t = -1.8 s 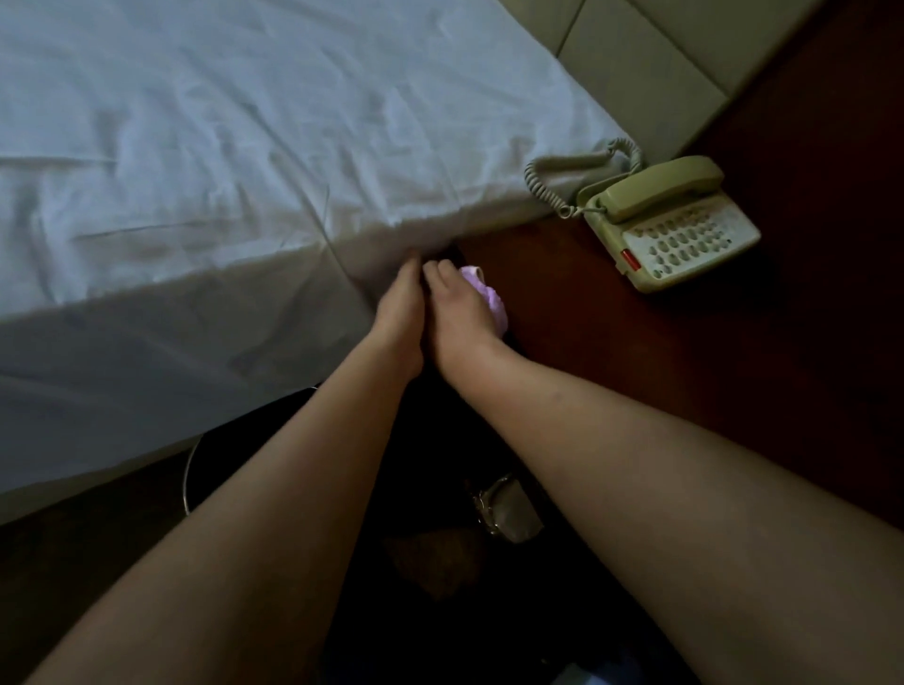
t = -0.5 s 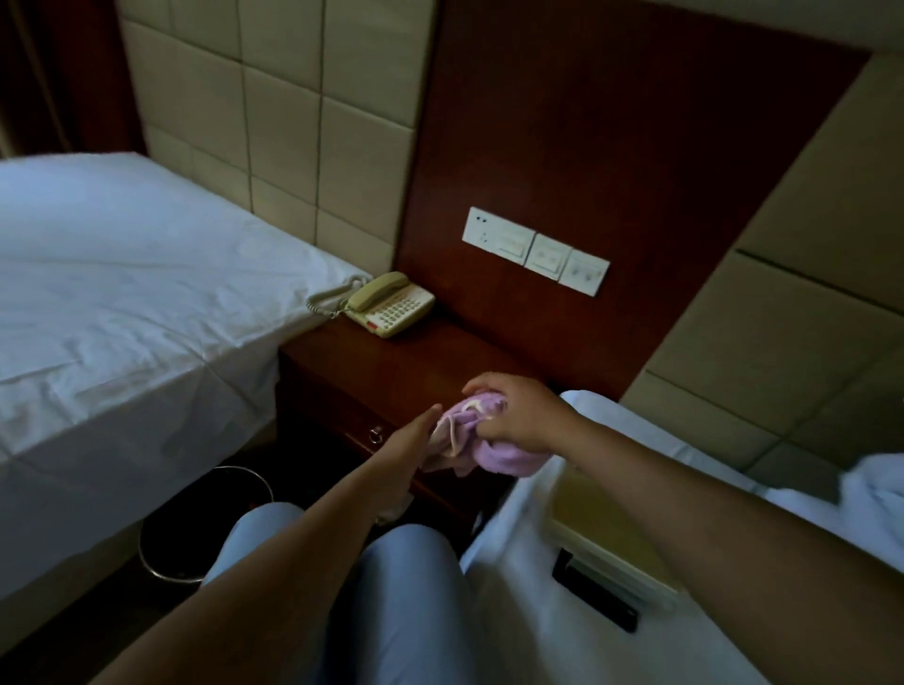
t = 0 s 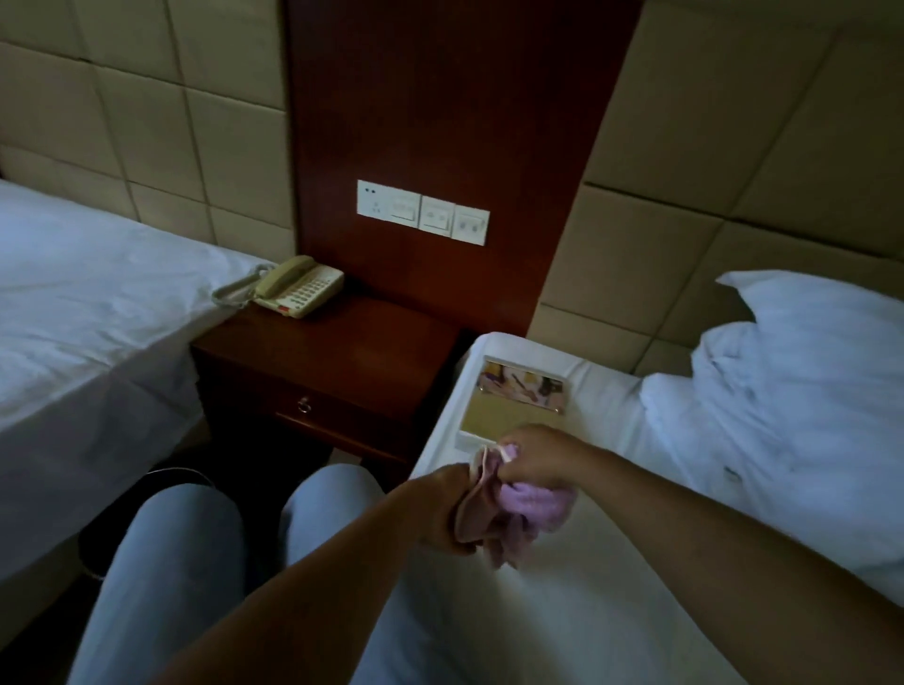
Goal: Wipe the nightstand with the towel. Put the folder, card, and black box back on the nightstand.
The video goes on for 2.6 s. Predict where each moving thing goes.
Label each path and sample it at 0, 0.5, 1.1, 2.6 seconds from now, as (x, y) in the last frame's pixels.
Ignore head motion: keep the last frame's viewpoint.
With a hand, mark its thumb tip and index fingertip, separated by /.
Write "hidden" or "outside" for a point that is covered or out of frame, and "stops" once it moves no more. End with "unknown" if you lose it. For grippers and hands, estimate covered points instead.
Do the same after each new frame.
purple towel: (511, 506) (514, 550) (521, 542) (521, 542)
left hand: (501, 523)/(490, 513) (456, 469)/(460, 459) (477, 437)/(453, 402) (495, 384)/(477, 396)
right hand: (503, 474)/(509, 470) (512, 536)/(503, 491) (545, 460)/(571, 437) (565, 409)/(567, 444)

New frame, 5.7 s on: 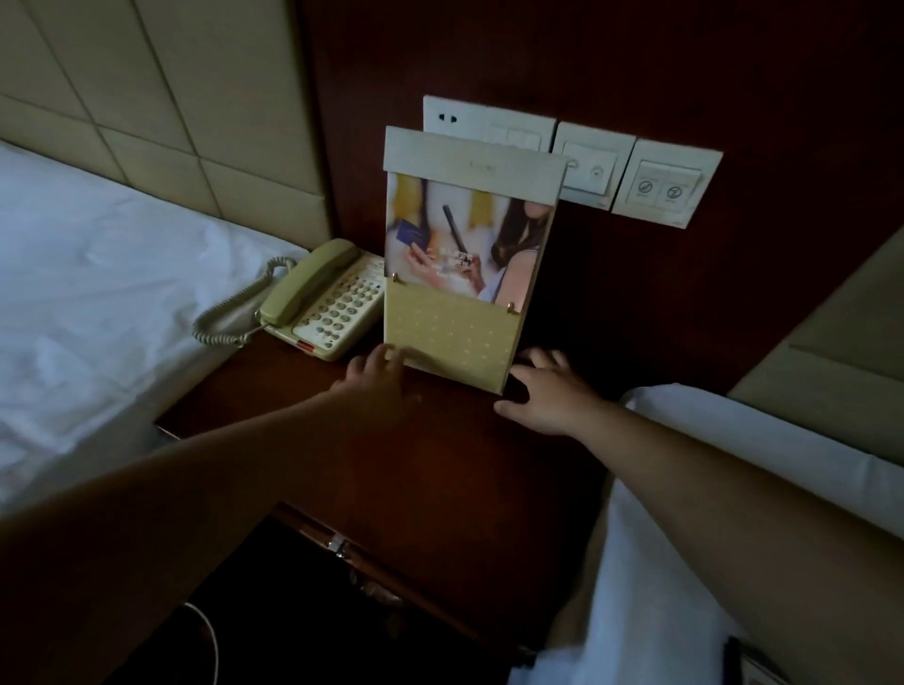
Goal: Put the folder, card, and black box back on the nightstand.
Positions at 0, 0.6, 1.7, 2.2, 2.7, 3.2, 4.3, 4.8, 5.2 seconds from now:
yellow-green standing folder with photo: (460, 261) (441, 252) stops
small printed card in acrylic stand: outside outside outside outside outside outside (608, 446) (563, 397) (571, 381)
left hand: (420, 397)/(402, 343) (437, 396)/(425, 354) outside/(655, 626) outside outside outside (548, 493)/(560, 462) (518, 451)/(501, 399) (543, 450)/(543, 407)
right hand: (493, 402)/(508, 371) (460, 394)/(480, 368) outside/(826, 663) outside outside outside (576, 516)/(588, 451) (558, 467)/(588, 429) (545, 459)/(561, 417)

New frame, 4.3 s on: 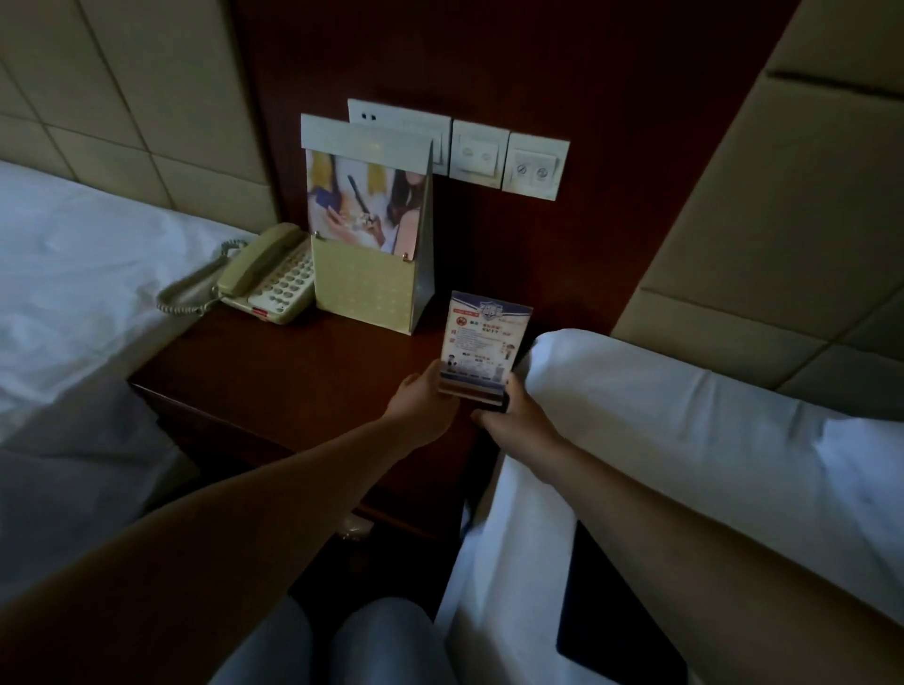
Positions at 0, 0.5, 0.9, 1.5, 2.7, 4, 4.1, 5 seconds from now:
small printed card in acrylic stand: (482, 347) (466, 333) (472, 321) (490, 293) stops
flat black box: (610, 621) (610, 621) (610, 621) (610, 621) (612, 560) (544, 478) (516, 465) (442, 420)
left hand: (453, 398)/(463, 377) (439, 380)/(426, 344) (459, 379)/(461, 349) (472, 352)/(477, 323) (615, 636)/(573, 556) (547, 594)/(493, 466) (507, 578)/(463, 456) (411, 474)/(414, 411)
right hand: (472, 411)/(485, 369) (469, 389)/(495, 362) (461, 386)/(475, 356) (477, 356)/(492, 329) (669, 644)/(696, 575) (574, 606)/(633, 503) (531, 583)/(590, 487) (416, 475)/(447, 407)

